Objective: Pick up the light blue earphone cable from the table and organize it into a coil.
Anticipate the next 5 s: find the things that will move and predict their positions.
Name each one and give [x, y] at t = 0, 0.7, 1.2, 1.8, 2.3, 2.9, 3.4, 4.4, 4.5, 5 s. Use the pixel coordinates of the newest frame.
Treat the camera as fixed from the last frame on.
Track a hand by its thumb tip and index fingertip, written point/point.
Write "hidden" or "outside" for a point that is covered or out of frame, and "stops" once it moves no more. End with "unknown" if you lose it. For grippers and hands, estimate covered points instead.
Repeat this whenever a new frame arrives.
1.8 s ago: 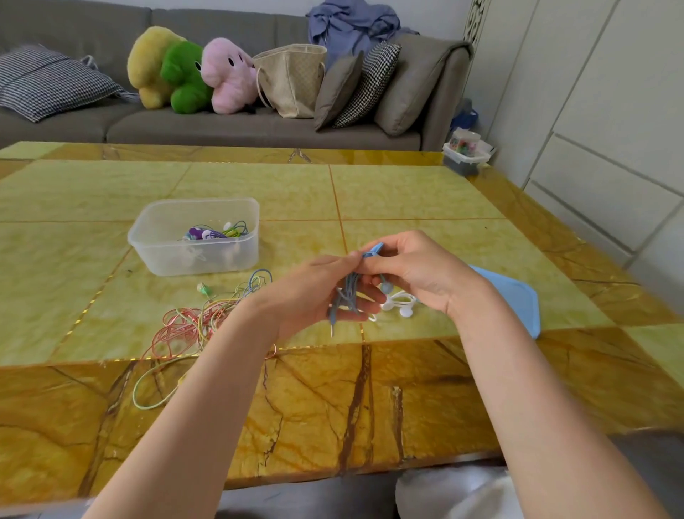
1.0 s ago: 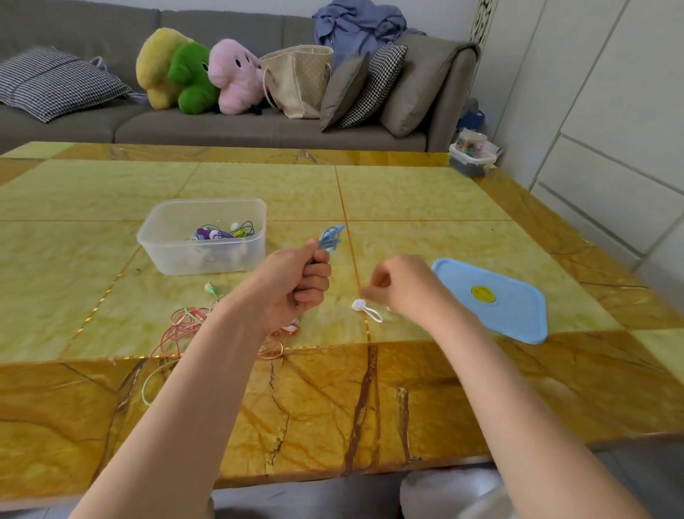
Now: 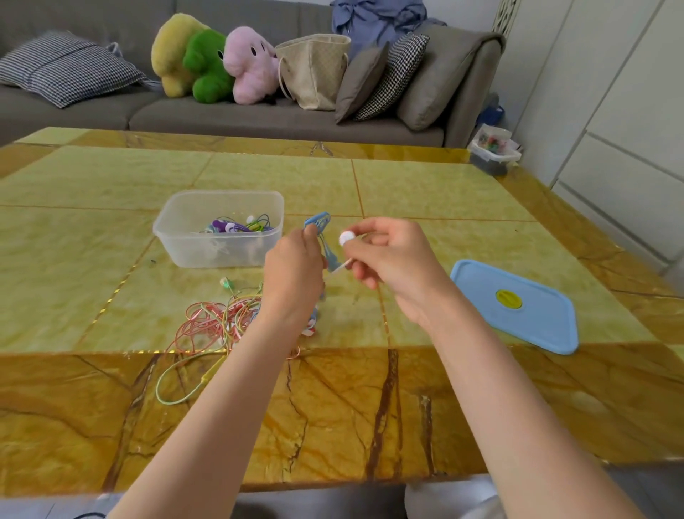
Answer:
light blue earphones: [318, 227] [385, 270] [379, 271] [410, 276] [374, 236] [363, 236] [337, 223] [366, 273] [366, 272] [371, 263]
white magnetic cable tie: [346, 248] [385, 257] [379, 268] [390, 277] [371, 258] [361, 259] [345, 246] [368, 278] [367, 274] [373, 264]
left hand: [306, 220]/[318, 254] [377, 256]/[362, 291] [380, 264]/[366, 282] [404, 278]/[377, 302] [370, 245]/[364, 267] [359, 236]/[349, 251] [331, 228]/[335, 248] [368, 277]/[372, 295] [372, 283]/[370, 294] [377, 273]/[371, 250]
right hand: [342, 244]/[344, 238] [371, 239]/[369, 234] [356, 251]/[354, 243] [369, 254]/[366, 244] [371, 245]/[362, 240] [361, 251]/[354, 255] [345, 255]/[359, 214] [352, 247]/[364, 249] [355, 250]/[364, 254] [363, 251]/[367, 260]

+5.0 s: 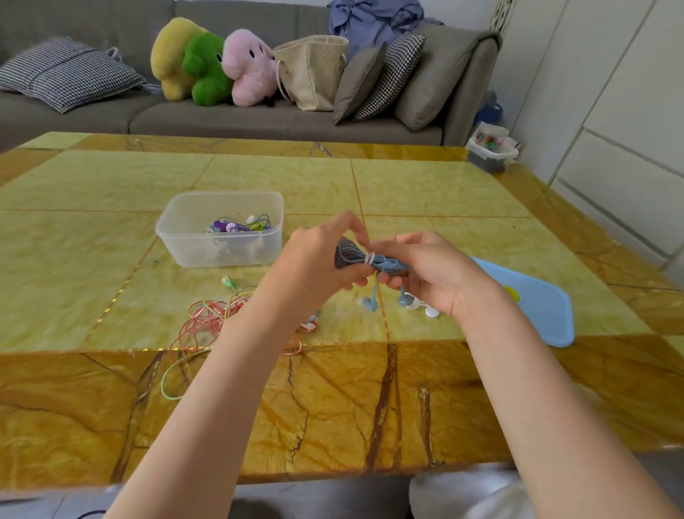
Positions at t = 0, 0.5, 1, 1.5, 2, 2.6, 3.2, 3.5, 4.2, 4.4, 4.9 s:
light blue earphones: [369, 259] [366, 258] [329, 245] [249, 159] [219, 220] stops
light blue earphones: [312, 319] [312, 319] [312, 319] [312, 319] [312, 319] [296, 247] [303, 214] [309, 206] [326, 230] [338, 220] [413, 226]
white magnetic cable tie: [370, 259] [366, 256] [329, 227] [244, 148] hidden hidden hidden hidden [225, 218] stops
left hand: [375, 269]/[369, 246] [368, 268]/[366, 246] [328, 244]/[326, 234] [203, 213]/[205, 198] [244, 227]/[259, 222] [297, 218]/[288, 217] [274, 209]/[275, 210] [277, 195]/[274, 196] [316, 194]/[330, 207] [337, 197]/[352, 207] [319, 263]/[342, 257]
right hand: [361, 247]/[365, 256] [364, 244]/[364, 248] [328, 240]/[331, 220] [267, 168]/[270, 157] [291, 201]/[274, 206] [327, 216]/[318, 219] [395, 186]/[396, 196] [431, 187]/[428, 198] [350, 225]/[349, 218] [357, 182]/[339, 210] [450, 147]/[444, 163]

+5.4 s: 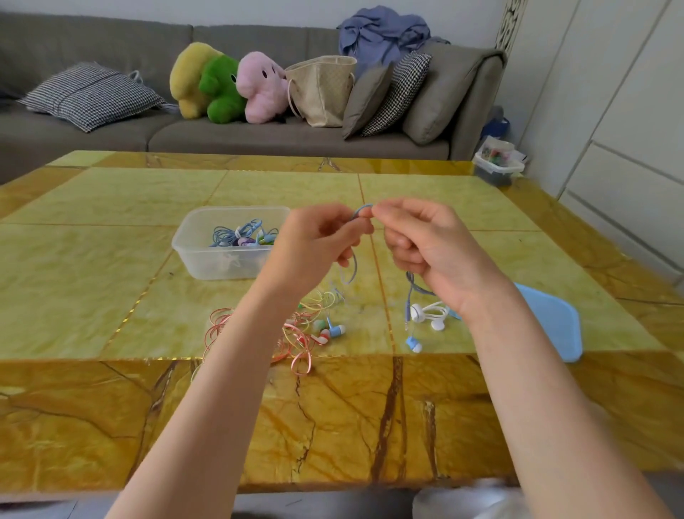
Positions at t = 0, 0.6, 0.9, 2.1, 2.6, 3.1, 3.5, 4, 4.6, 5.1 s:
light blue earphones: [369, 230] [344, 248] [353, 271] [358, 261] [367, 245] [357, 275] [346, 286] [343, 280] [361, 288] [376, 279]
left hand: [365, 220]/[371, 233] [313, 246]/[318, 204] [358, 251]/[374, 246] [329, 275]/[344, 258] [344, 275]/[353, 285] [367, 229]/[384, 231] [356, 218]/[375, 241] [311, 188]/[336, 177] [376, 245]/[410, 246] [375, 265]/[399, 279]
right hand: [374, 210]/[361, 218] [369, 239]/[368, 247] [359, 241]/[358, 250] [389, 221]/[372, 211] [433, 189]/[427, 176] [366, 227]/[354, 225] [370, 221]/[370, 218] [325, 254]/[326, 265] [374, 266]/[374, 276] [395, 236]/[371, 234]

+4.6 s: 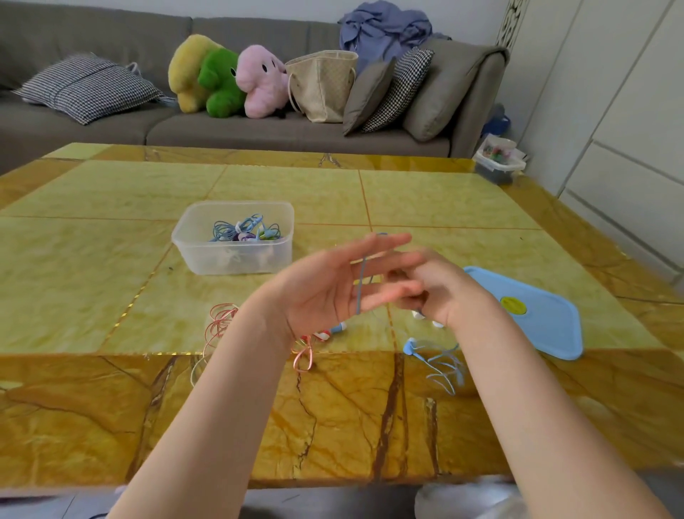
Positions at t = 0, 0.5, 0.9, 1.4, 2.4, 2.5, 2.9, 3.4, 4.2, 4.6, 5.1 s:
light blue earphones: [364, 284] [378, 275] [379, 281] [366, 287] [364, 293] [354, 294] [331, 275] [321, 250] [294, 236] [319, 238] [351, 296]
left hand: [381, 240]/[414, 241] [377, 261]/[402, 275] [396, 272]/[414, 308] [365, 272]/[397, 287] [387, 254]/[424, 267] [379, 257]/[414, 272] [350, 242]/[371, 251] [307, 189]/[327, 177] [247, 178]/[264, 156] [325, 185]/[358, 160] [375, 274]/[396, 288]
right hand: [377, 262]/[377, 271] [398, 232]/[374, 230] [382, 229]/[374, 237] [391, 224]/[374, 226] [379, 265]/[383, 280] [374, 258]/[374, 279] [362, 240]/[345, 246] [351, 268]/[342, 262] [327, 286]/[345, 319] [355, 267]/[375, 283] [368, 247]/[366, 266]

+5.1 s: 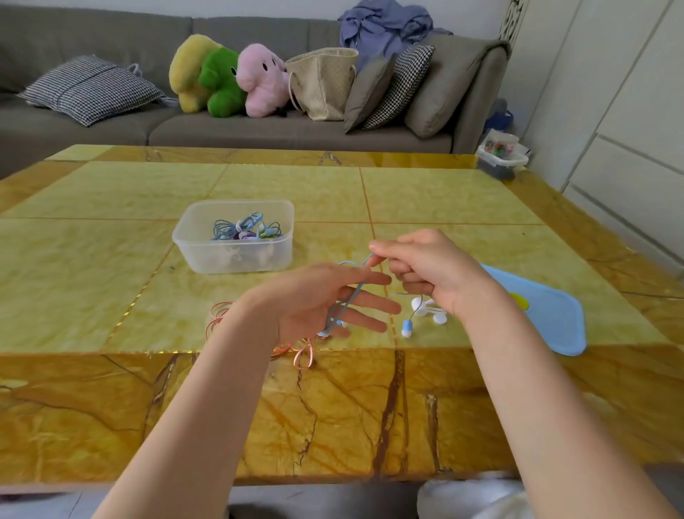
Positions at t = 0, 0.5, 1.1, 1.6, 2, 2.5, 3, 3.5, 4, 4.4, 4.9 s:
light blue earphones: [351, 293] [336, 237] [287, 215] [344, 274] [341, 315] [337, 259] [327, 254] [337, 268] [343, 275] [360, 264] [371, 268]
left hand: [374, 271]/[395, 285] [324, 226]/[333, 233] [258, 173]/[273, 152] [362, 232]/[414, 237] [372, 293]/[390, 310] [338, 225]/[360, 230] [332, 218]/[359, 221] [357, 234]/[398, 248] [359, 238]/[390, 257] [353, 241]/[371, 258] [374, 269]/[385, 294]
right hand: [367, 244]/[365, 263] [368, 233]/[367, 231] [336, 277]/[329, 288] [341, 277]/[365, 311] [368, 287]/[366, 294] [344, 250]/[347, 249] [368, 223]/[360, 222] [354, 261]/[341, 230] [362, 271]/[356, 262] [373, 245]/[371, 242] [371, 246]/[370, 249]

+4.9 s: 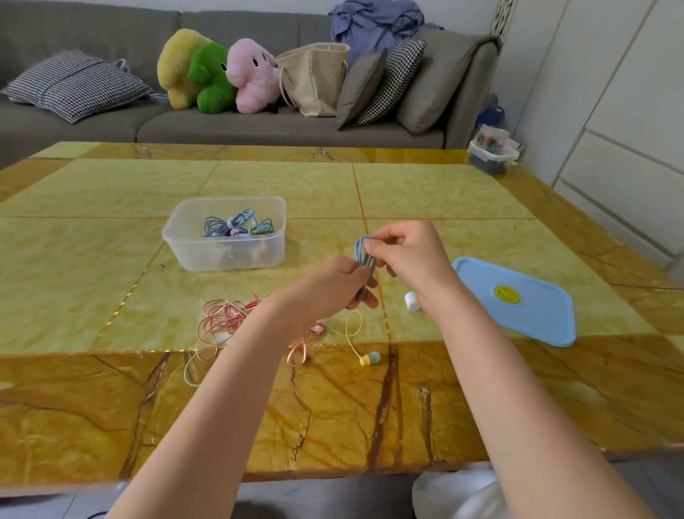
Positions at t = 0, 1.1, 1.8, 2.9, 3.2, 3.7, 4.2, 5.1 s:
light blue earphones: [363, 262] [370, 277] [353, 273] [386, 259] [379, 243] [364, 242] [360, 237] [358, 234]
bunch of white magnetic cable ties: [414, 302] [414, 302] [414, 302] [414, 302] [441, 293] [406, 270] [405, 276] [394, 313]
left hand: [366, 264]/[378, 289] [366, 281]/[372, 302] [359, 236]/[380, 247] [378, 262]/[389, 282] [372, 253]/[387, 267] [366, 260]/[385, 268] [357, 244]/[372, 259] [354, 239]/[369, 256]
right hand: [363, 240]/[363, 244] [356, 273]/[362, 269] [362, 259]/[359, 254] [434, 299]/[427, 281] [423, 288]/[420, 286] [394, 261]/[391, 258] [387, 277]/[395, 279] [379, 279]/[378, 274]

